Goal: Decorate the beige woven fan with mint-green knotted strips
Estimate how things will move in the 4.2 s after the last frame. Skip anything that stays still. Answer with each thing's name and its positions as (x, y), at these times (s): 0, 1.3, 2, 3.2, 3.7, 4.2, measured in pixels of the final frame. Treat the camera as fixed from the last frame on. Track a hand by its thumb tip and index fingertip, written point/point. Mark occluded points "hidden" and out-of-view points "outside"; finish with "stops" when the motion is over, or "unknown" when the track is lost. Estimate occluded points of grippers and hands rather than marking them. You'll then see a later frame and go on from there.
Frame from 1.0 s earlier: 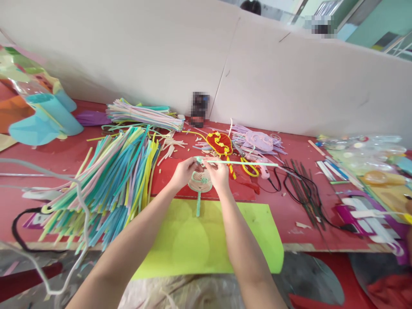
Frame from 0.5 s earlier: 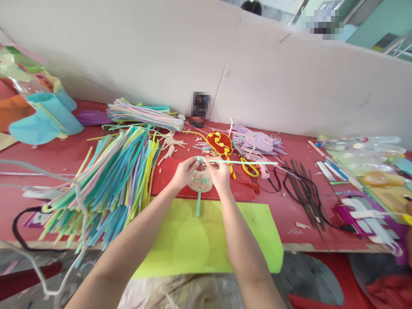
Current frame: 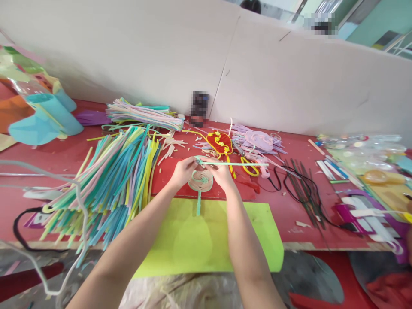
mint-green pipe cleaner with a knotted end: (232, 164) (237, 186) (235, 189) (237, 184) (237, 172) (236, 170)
right hand: (204, 164)/(200, 160) (205, 168)/(205, 170) (205, 169)/(202, 167) (203, 167)/(203, 166) (202, 164)/(202, 164) (200, 163)/(201, 163)

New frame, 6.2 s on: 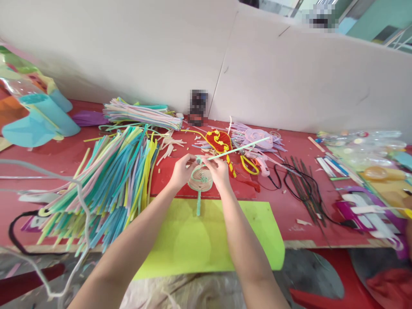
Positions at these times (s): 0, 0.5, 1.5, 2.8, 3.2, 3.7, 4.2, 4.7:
mint-green pipe cleaner with a knotted end: (234, 150) (232, 143) (229, 147) (206, 166) (234, 174) (230, 186) (237, 174) (236, 165)
left hand: (197, 162)/(198, 162) (201, 162)/(201, 162) (198, 164)/(201, 163) (200, 173)/(203, 176) (200, 171)/(203, 174) (201, 169)/(202, 172) (201, 170)/(204, 173) (203, 172)/(205, 175)
right hand: (205, 159)/(203, 159) (207, 157)/(206, 162) (208, 157)/(205, 160) (204, 163)/(200, 164) (205, 167)/(203, 166) (205, 172)/(200, 172) (208, 167)/(206, 167) (212, 165)/(212, 164)

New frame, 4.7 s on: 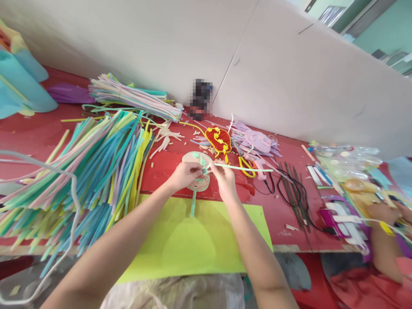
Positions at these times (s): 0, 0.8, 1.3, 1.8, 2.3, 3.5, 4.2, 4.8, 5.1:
mint-green pipe cleaner with a knotted end: (238, 168) (240, 185) (235, 155) (184, 190) (192, 179) (189, 161) (204, 189) (183, 191) (187, 192)
left hand: (201, 172)/(203, 175) (201, 169)/(201, 170) (200, 179)/(204, 180) (200, 176)/(201, 180) (200, 175)/(204, 178) (204, 176)/(204, 180) (198, 160)/(201, 159) (203, 163)/(199, 164) (201, 162)/(198, 164)
right hand: (212, 165)/(212, 164) (209, 168)/(210, 170) (208, 172)/(207, 170) (207, 173)/(199, 171) (209, 172)/(203, 169) (212, 173)/(208, 171) (204, 161)/(200, 160) (205, 165)/(203, 167) (204, 165)/(201, 166)

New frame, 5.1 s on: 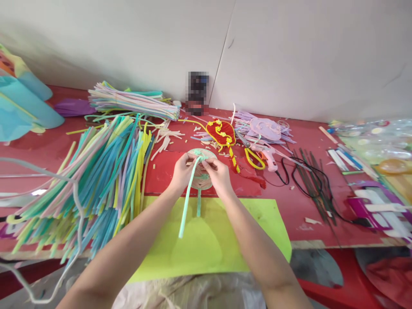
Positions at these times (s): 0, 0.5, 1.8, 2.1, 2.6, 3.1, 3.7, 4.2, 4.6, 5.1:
mint-green pipe cleaner with a knotted end: (189, 191) (214, 192) (183, 192) (185, 195) (181, 193) (179, 193) (180, 193) (181, 193) (180, 192) (174, 179)

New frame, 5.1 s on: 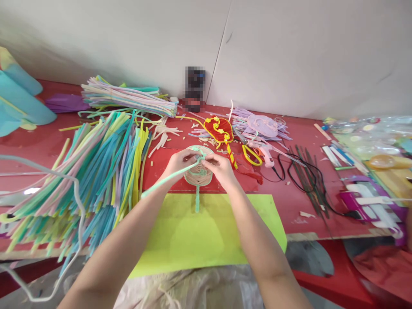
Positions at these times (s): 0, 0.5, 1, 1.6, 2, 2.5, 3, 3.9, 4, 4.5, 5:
mint-green pipe cleaner with a knotted end: (173, 175) (227, 195) (188, 188) (178, 190) (179, 192) (181, 192) (178, 193) (190, 193) (181, 188) (212, 198) (232, 190)

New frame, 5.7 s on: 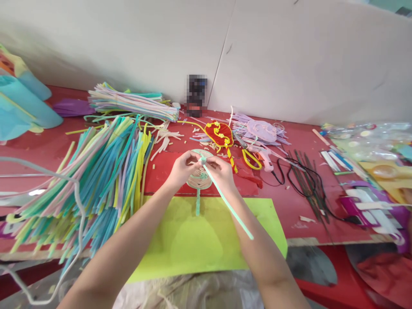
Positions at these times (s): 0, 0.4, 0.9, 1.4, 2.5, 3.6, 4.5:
mint-green pipe cleaner with a knotted end: (223, 196) (224, 193) (235, 160) (238, 163) (237, 156) (236, 160) (237, 153)

